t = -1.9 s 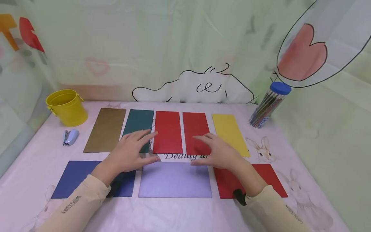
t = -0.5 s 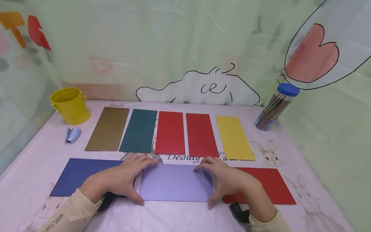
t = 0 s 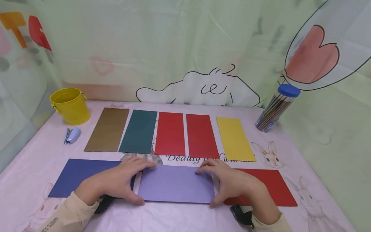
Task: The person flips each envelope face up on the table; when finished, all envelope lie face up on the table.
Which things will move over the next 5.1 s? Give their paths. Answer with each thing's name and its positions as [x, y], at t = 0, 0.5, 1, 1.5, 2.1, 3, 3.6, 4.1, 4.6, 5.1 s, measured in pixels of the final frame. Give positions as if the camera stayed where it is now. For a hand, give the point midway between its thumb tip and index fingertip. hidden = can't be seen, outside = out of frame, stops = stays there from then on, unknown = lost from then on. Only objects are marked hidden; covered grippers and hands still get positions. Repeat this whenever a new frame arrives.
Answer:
lavender envelope: [177, 184] [180, 174] [176, 174] [178, 177] [178, 179] [178, 183] [176, 180] stops
dark blue envelope: [88, 174] [88, 174] [88, 174] [88, 174] [88, 174] [88, 174] [88, 174] [88, 174] [97, 177] [96, 178]
left hand: [160, 183] [158, 168] [156, 161] [160, 170] [160, 174] [159, 180] [129, 174] [88, 179] [86, 181] [84, 180]
right hand: [210, 189] [217, 176] [217, 163] [217, 170] [215, 171] [214, 179] [177, 173] [136, 181] [138, 188] [138, 188]

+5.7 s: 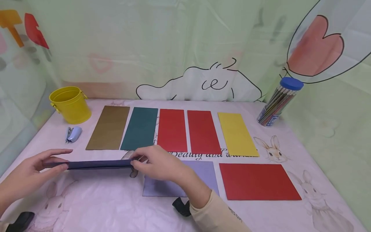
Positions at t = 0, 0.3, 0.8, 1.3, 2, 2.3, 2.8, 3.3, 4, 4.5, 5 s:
dark blue envelope: [97, 165] [103, 165] [107, 168] [105, 173] [107, 174] stops
wide red envelope: [257, 181] [257, 181] [257, 181] [257, 181] [257, 181] [257, 181] [257, 181] [257, 181] [266, 184] [266, 185] [270, 173]
left hand: [79, 158] [81, 149] [89, 163] [92, 171] [102, 173] [133, 158] [206, 166] [243, 182] [241, 187] [241, 188] [246, 176]
right hand: [141, 163] [143, 154] [146, 166] [145, 175] [145, 176] [161, 173] [235, 176] [285, 183] [291, 185] [292, 186] [302, 175]

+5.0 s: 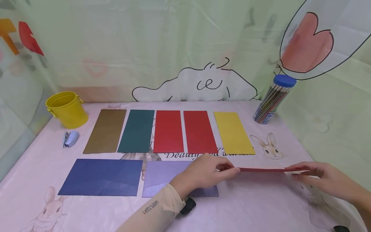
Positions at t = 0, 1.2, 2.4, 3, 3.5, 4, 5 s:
wide red envelope: [261, 169] [260, 181] [258, 180] [258, 181] [254, 180] stops
left hand: [241, 174] [237, 176] [236, 176] [235, 180] [225, 164] [145, 134] [117, 145]
right hand: [298, 171] [293, 171] [289, 170] [288, 171] [251, 152] [187, 139] [150, 149]

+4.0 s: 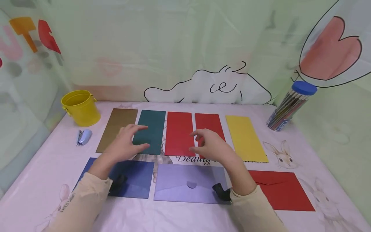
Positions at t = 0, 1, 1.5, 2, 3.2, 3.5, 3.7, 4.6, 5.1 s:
gold-brown envelope: [117, 128] [120, 130] [121, 125] [111, 115] [120, 131] stops
left hand: [158, 137] [128, 146] [127, 142] [115, 121] [122, 143] [146, 141] [158, 143] [164, 150] [167, 145]
right hand: [199, 144] [161, 151] [162, 151] [162, 150] [170, 146] [172, 146] stops

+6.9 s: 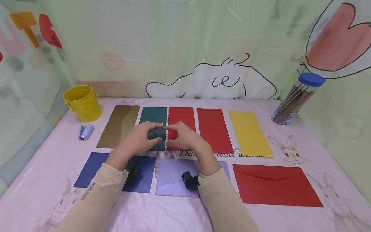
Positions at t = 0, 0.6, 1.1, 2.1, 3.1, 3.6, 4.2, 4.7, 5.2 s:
narrow red envelope: [181, 121] [181, 121] [183, 130] [183, 112] [182, 128] [180, 130] stops
left hand: [170, 135] [177, 138] [179, 138] [187, 132] [186, 140] [184, 143] [202, 132] [224, 144] [221, 155]
right hand: [174, 138] [198, 139] [198, 142] [204, 134] [199, 143] [199, 143] [213, 135] [233, 137] [234, 141]

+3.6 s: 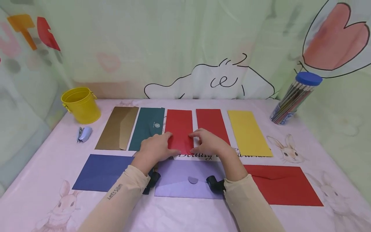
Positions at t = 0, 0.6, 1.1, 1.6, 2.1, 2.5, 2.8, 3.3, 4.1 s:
narrow red envelope: [212, 128] [212, 128] [212, 128] [214, 133] [213, 121] [210, 107] [215, 126] [212, 134] [211, 131]
left hand: [183, 144] [201, 133] [223, 144] [220, 155] [223, 140] [220, 124] [220, 135] [214, 148] [243, 144]
right hand: [198, 143] [212, 135] [232, 136] [233, 141] [236, 128] [229, 129] [227, 136] [227, 144] [257, 138]

